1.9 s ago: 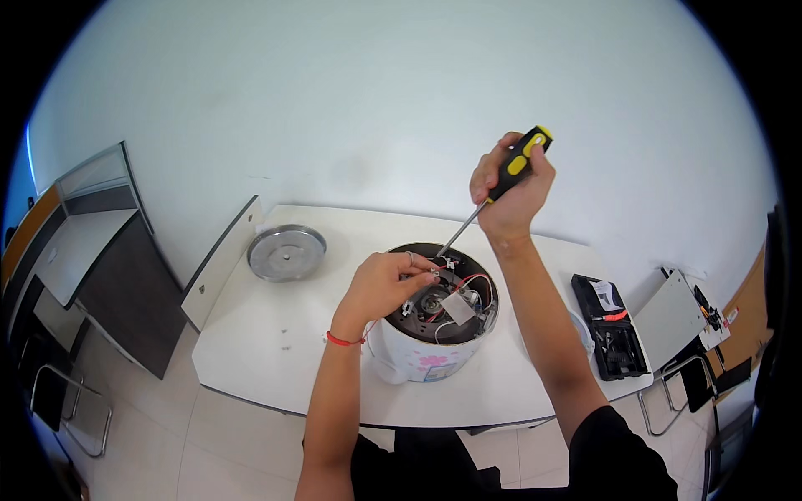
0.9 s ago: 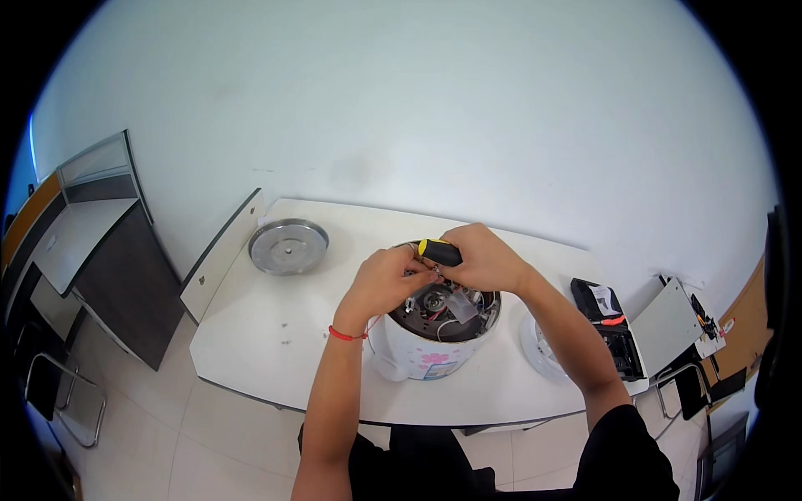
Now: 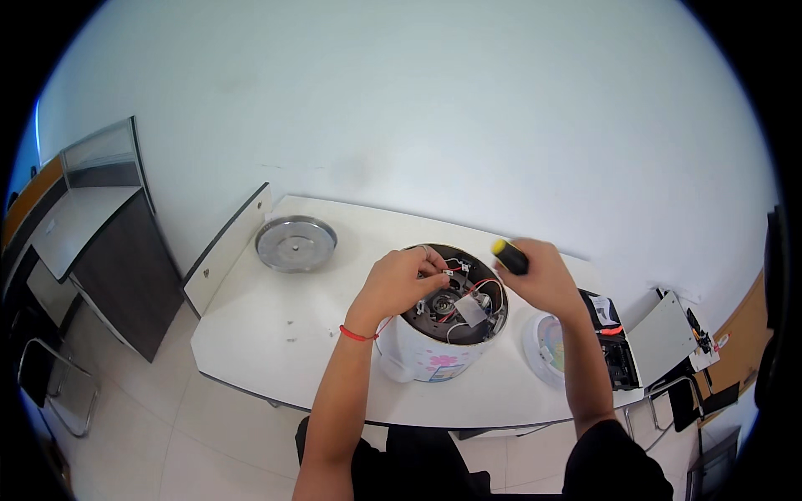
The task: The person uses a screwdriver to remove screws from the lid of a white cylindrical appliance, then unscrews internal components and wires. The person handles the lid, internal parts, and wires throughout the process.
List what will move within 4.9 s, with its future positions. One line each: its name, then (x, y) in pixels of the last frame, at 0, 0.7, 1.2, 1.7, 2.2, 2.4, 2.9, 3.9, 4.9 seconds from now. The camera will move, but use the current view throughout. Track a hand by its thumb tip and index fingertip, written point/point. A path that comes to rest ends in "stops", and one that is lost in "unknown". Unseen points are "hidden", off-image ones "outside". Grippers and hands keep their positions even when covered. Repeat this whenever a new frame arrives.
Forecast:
black and yellow screwdriver: (513, 258) (506, 350) (477, 259) (453, 264) (461, 254) (460, 252) (448, 256) (447, 251) (447, 247)
slotted metal support bracket: (437, 282) (433, 283) (433, 286) (427, 290) (436, 284) (420, 253) (423, 266) (423, 292) (421, 297)
left hand: (445, 280)/(440, 272) (431, 281)/(438, 266) (428, 281)/(434, 265) (426, 281)/(414, 273) (427, 271)/(412, 269) (410, 243)/(399, 247) (416, 260)/(404, 258) (420, 281)/(427, 264) (415, 288)/(417, 280)
right hand: (499, 271)/(509, 265) (507, 358)/(508, 351) (473, 272)/(474, 260) (456, 275)/(457, 265) (467, 269)/(468, 262) (466, 267)/(469, 259) (457, 267)/(454, 257) (455, 263)/(454, 254) (454, 261)/(459, 257)

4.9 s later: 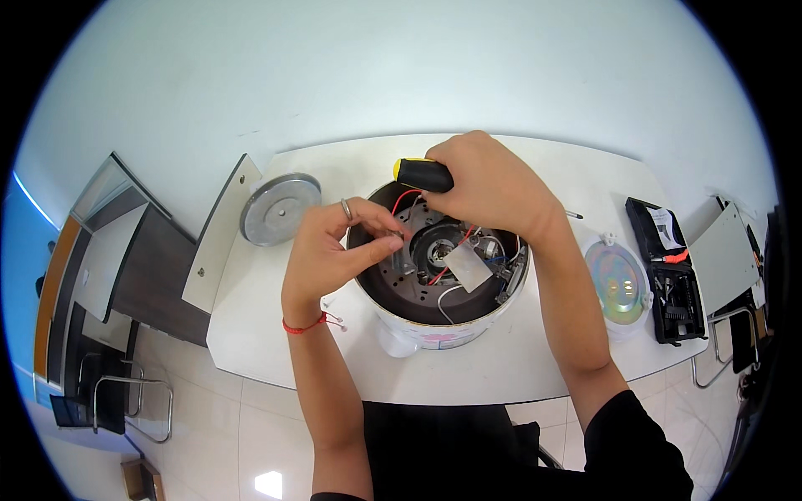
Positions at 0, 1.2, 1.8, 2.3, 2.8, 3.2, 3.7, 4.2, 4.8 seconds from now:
black and yellow screwdriver: (427, 175) (438, 153) (436, 174) (433, 178) (431, 178) (426, 187) (427, 159) (432, 155) (466, 189)
slotted metal support bracket: (401, 254) (398, 267) (396, 270) (399, 270) (401, 269) (392, 276) stops
slotted metal support bracket: hidden (453, 202) (426, 198) (425, 202) (424, 204) (426, 211) (424, 198) (424, 196) (415, 210)
left hand: (392, 243)/(392, 232) (384, 258)/(392, 249) (386, 265)/(390, 259) (387, 263)/(397, 257) (390, 267)/(397, 259) (374, 282)/(380, 271) (362, 286)/(383, 260) (364, 205)/(394, 183) (387, 209)/(415, 185)
right hand: (441, 193)/(450, 186) (449, 173)/(455, 163) (445, 193)/(436, 170) (447, 196)/(433, 175) (447, 199)/(434, 176) (441, 202)/(428, 184) (434, 179)/(433, 166) (431, 173)/(435, 161) (472, 214)/(465, 202)

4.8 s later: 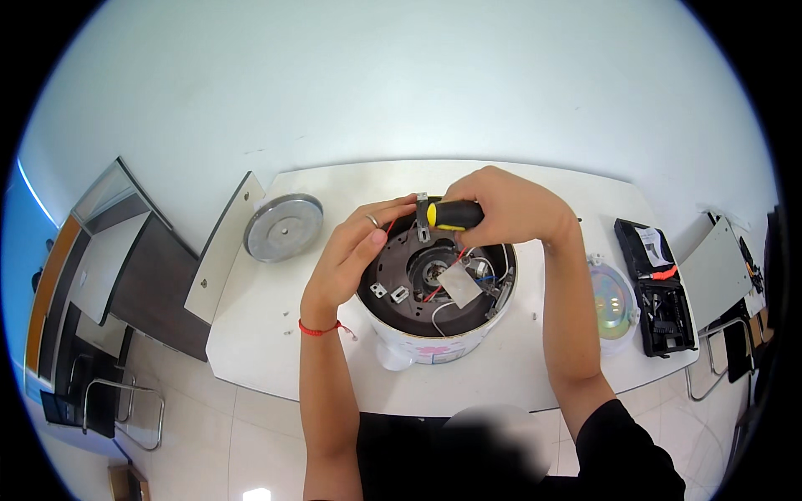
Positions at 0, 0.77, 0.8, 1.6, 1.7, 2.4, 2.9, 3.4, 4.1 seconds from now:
black and yellow screwdriver: (459, 214) (469, 207) (471, 206) (461, 188) (462, 189) (462, 197) (468, 204) (476, 202) (476, 189)
white rice cooker body: (436, 279) (435, 281) (435, 281) (419, 298) stops
left hand: (387, 230)/(412, 210) (370, 226)/(389, 197) (368, 227)/(386, 197) (354, 238)/(355, 228) (355, 238)/(355, 230) (357, 240)/(350, 238) (356, 246)/(349, 245) (356, 248)/(348, 246) (352, 241)/(360, 235)
right hand: (464, 237)/(457, 225) (472, 233)/(468, 222) (472, 233)/(469, 222) (440, 216)/(449, 214) (441, 219)/(448, 215) (449, 229)/(446, 221) (453, 233)/(449, 220) (461, 230)/(458, 216) (461, 221)/(452, 206)

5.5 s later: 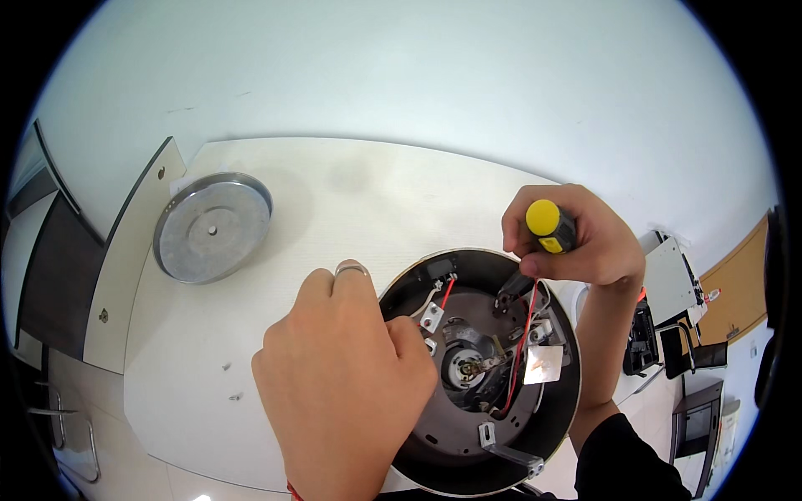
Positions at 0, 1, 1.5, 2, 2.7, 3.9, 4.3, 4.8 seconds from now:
black and yellow screwdriver: (551, 229) (543, 225) (529, 232) (528, 232) (744, 325) (602, 339) (603, 334) (627, 347)
white plastic base ring: (590, 327) (590, 327) (590, 327) (590, 327) (590, 327) (586, 329) (585, 330) (609, 332)
iridescent round metal plate: hidden hidden hidden hidden (664, 366) (603, 329) (604, 329) (631, 334)
left hand: (368, 333)/(363, 320) (347, 302)/(347, 301) (353, 285)/(357, 295) (361, 261)/(366, 279) (295, 215)/(308, 214) (564, 347)/(552, 321) (563, 342)/(558, 320) (586, 334)/(578, 316)
right hand: (525, 274)/(518, 249) (519, 271)/(519, 249) (508, 280)/(506, 255) (513, 278)/(507, 254) (727, 326)/(746, 287) (595, 340)/(604, 331) (598, 336)/(602, 336) (623, 342)/(626, 343)

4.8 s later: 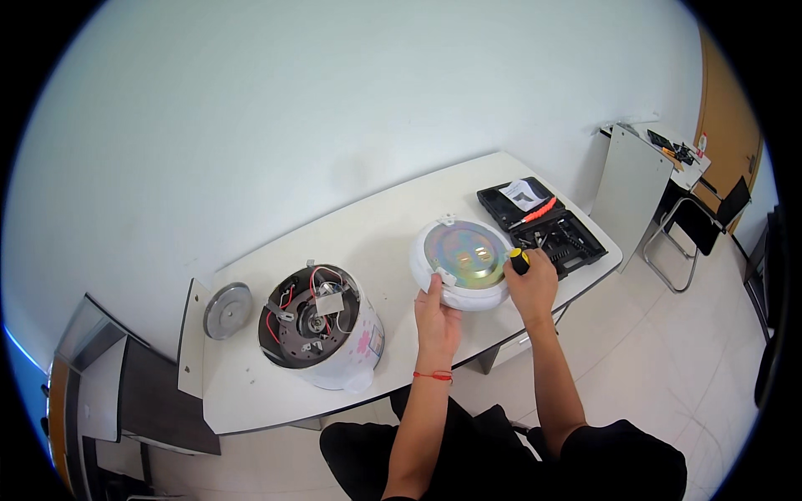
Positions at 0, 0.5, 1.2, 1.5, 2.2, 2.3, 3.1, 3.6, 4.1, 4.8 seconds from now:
black and yellow screwdriver: (520, 262) (471, 287) (465, 294) (487, 277) (518, 194) (502, 211) (438, 279) (382, 277) (383, 285) (381, 314)
white plastic base ring: (462, 263) (463, 262) (449, 269) (440, 278) (453, 367) (448, 388) (266, 350) (298, 296) (305, 303) (311, 309)
iridescent round metal plate: (467, 254) (470, 249) (453, 258) (448, 258) (506, 218) (496, 227) (438, 268) (434, 268) stops
left hand: (433, 276)/(436, 265) (434, 287)/(441, 277) (422, 293)/(432, 284) (415, 290)/(429, 282) (412, 405)/(433, 394) (398, 432)/(421, 418) (209, 384)/(211, 359) (237, 304)/(242, 287) (247, 302)/(255, 293) (253, 299)/(271, 287)
right hand: (508, 261)/(519, 259) (450, 301)/(467, 287) (451, 308)/(459, 293) (467, 291)/(479, 278) (497, 212)/(513, 214) (485, 235)/(499, 229) (439, 301)/(451, 291) (365, 313)/(346, 240) (366, 322)/(352, 257) (356, 342)/(363, 272)

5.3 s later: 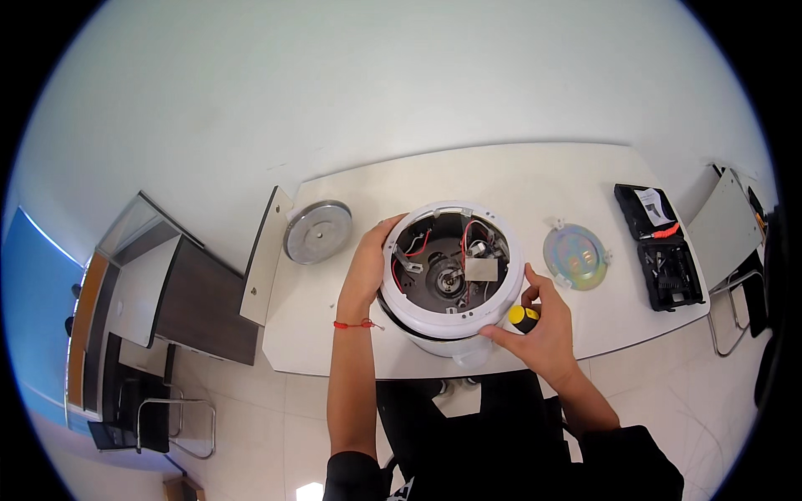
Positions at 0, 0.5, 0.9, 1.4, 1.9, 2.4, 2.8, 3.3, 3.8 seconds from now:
black and yellow screwdriver: (524, 318) (517, 332) (515, 337) (517, 342) (530, 341) (525, 333) (525, 329) (526, 328) (528, 342)
left hand: (388, 224)/(411, 219) (392, 218)/(414, 214) (395, 217)/(418, 213) (395, 213)/(419, 211) (400, 219)/(411, 205) (386, 218)/(412, 213) (379, 223)/(403, 216) (380, 233)/(393, 218) (355, 256)/(373, 232)
right hand: (484, 333)/(526, 269) (481, 337)/(524, 278) (481, 342)/(524, 285) (482, 344)/(524, 290) (495, 343)/(533, 283) (491, 337)/(528, 277) (494, 331)/(526, 272) (498, 331)/(527, 269) (500, 345)/(531, 283)

